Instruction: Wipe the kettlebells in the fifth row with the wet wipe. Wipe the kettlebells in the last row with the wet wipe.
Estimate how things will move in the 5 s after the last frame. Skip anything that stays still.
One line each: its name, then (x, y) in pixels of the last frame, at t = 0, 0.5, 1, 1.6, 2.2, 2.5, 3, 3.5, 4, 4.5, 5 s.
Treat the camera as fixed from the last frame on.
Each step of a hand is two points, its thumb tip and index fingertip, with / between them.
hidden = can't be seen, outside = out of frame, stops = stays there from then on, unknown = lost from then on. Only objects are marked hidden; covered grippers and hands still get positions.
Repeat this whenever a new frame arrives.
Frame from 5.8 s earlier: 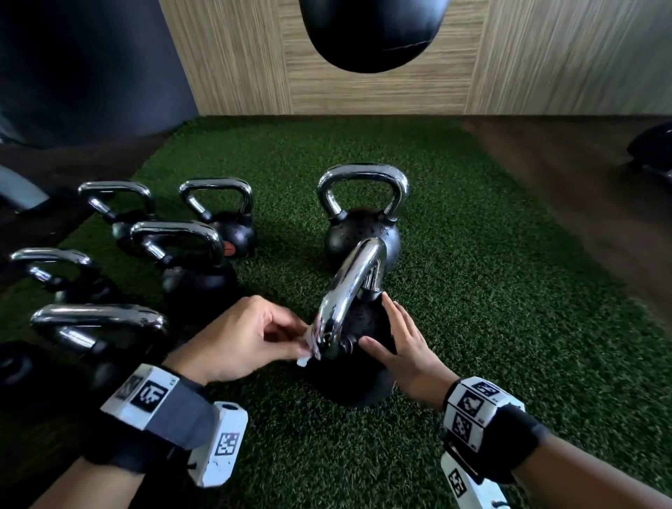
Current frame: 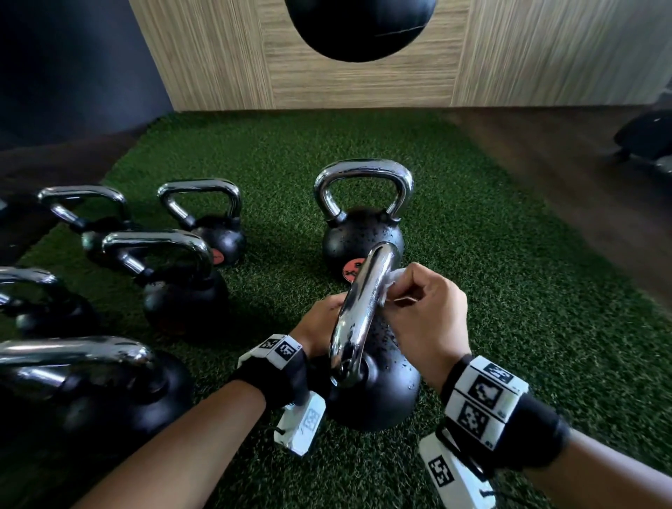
white wet wipe: (392, 279) (397, 269) (398, 265) (399, 260) (441, 303) (443, 259) (402, 175) (376, 122) (368, 158) (383, 162) (407, 170)
black kettlebell with chrome handle: hidden hidden (365, 349) (369, 348) (369, 350) (379, 338) stops
right hand: (377, 304)/(392, 304) (384, 285)/(396, 281) (373, 292)/(385, 295) (390, 261)/(363, 246) (433, 309)/(440, 306) (435, 271)/(425, 265) (397, 181)/(398, 168) (375, 128)/(370, 118) (362, 159)/(360, 164) (384, 160)/(381, 163) (401, 175)/(400, 165)

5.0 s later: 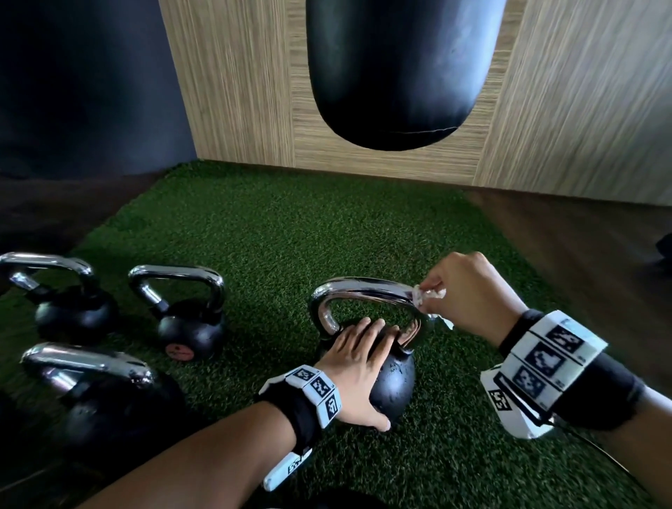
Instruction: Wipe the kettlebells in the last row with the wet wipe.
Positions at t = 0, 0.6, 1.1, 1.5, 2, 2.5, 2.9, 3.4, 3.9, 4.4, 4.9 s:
white wet wipe: (428, 301) (431, 366) (421, 381) (375, 329) (381, 279) (362, 281) (317, 286) (317, 331) (317, 319) (355, 296) (357, 281)
left hand: (389, 423)/(390, 329) (382, 421)/(395, 325) (377, 332)/(377, 337) (370, 308)/(383, 313) (382, 266)/(385, 254) (356, 279)/(366, 270) (309, 279)/(322, 272) (312, 329)/(326, 327) (333, 320)/(325, 330) (361, 303)/(343, 314) (356, 288)/(359, 282)
right hand: (420, 307)/(420, 293) (415, 360)/(424, 350) (426, 390)/(423, 373) (367, 325)/(393, 307) (390, 354)/(400, 335) (382, 353)/(395, 341) (382, 354)/(396, 336) (381, 353)/(390, 329) (385, 366)/(400, 349) (383, 351)/(369, 348) (373, 332)/(373, 319)

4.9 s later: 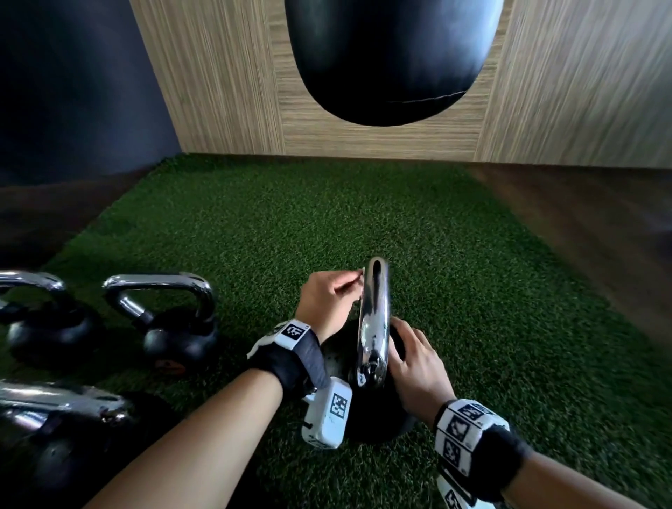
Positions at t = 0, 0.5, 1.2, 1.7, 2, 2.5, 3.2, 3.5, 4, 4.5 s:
white wet wipe: (361, 277) (361, 268) (366, 279) (361, 333) (356, 369) (348, 368) (407, 251) (418, 282) (384, 302) (388, 282)
black kettlebell with chrome handle: (373, 359) (370, 358) (370, 363) (370, 362) (371, 364) (374, 363) (384, 366) (384, 366) (389, 365) (381, 361)
left hand: (360, 285)/(363, 278) (363, 269)/(366, 260) (363, 281)/(361, 276) (353, 344)/(353, 333) (350, 381)/(353, 361) (350, 366)/(351, 353) (391, 274)/(385, 215) (323, 326)/(357, 273) (406, 404)/(379, 326) (389, 404)/(370, 332)
right hand: (384, 336)/(382, 318) (386, 334)/(382, 317) (386, 336)/(381, 320) (385, 334)/(380, 325) (384, 335)/(380, 325) (387, 331)/(390, 323) (414, 260)/(400, 248) (420, 285)/(424, 279) (380, 306)/(383, 303) (382, 291)/(385, 275)

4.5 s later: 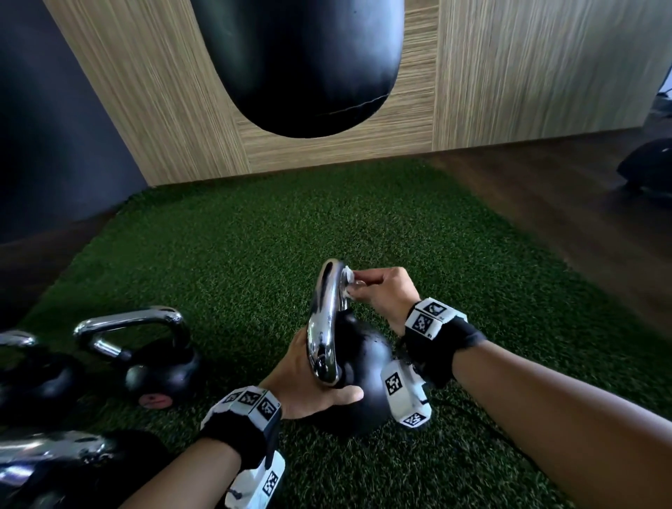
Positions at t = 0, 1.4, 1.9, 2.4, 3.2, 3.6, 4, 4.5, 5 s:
white wet wipe: (349, 281) (341, 379) (347, 359) (332, 340) (310, 310) (316, 291) (321, 284) hidden hidden
black kettlebell with chrome handle: (346, 357) (336, 360) (340, 360) (339, 363) (332, 364) (328, 364) (326, 365) (333, 381) (335, 394)
left hand: (362, 395)/(340, 332) (365, 411)/(351, 351) (361, 405)/(352, 346) (360, 406)/(343, 346) (361, 403)/(341, 328) (359, 404)/(337, 324) (360, 405)/(339, 321) (359, 407)/(353, 359) (342, 374)/(341, 286)
right hand: (344, 291)/(345, 275) (334, 402)/(345, 373) (346, 363)/(339, 350) (343, 357)/(332, 361) (327, 321)/(339, 300) (335, 293)/(346, 281) (341, 283)/(353, 282) (344, 275)/(344, 248) (346, 274)/(341, 280)

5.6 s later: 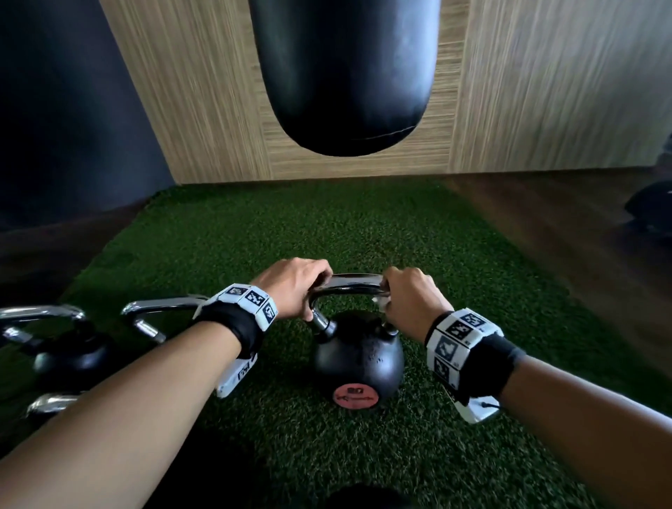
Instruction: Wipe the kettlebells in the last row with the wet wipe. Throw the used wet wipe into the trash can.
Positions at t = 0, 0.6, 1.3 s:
white wet wipe: (380, 301) (398, 240) hidden
black kettlebell with chrome handle: (357, 344) (334, 64) (334, 64)
left hand: (309, 319)/(324, 284) (313, 254)/(321, 238) unknown
right hand: (383, 298)/(388, 294) (404, 235)/(415, 247) unknown

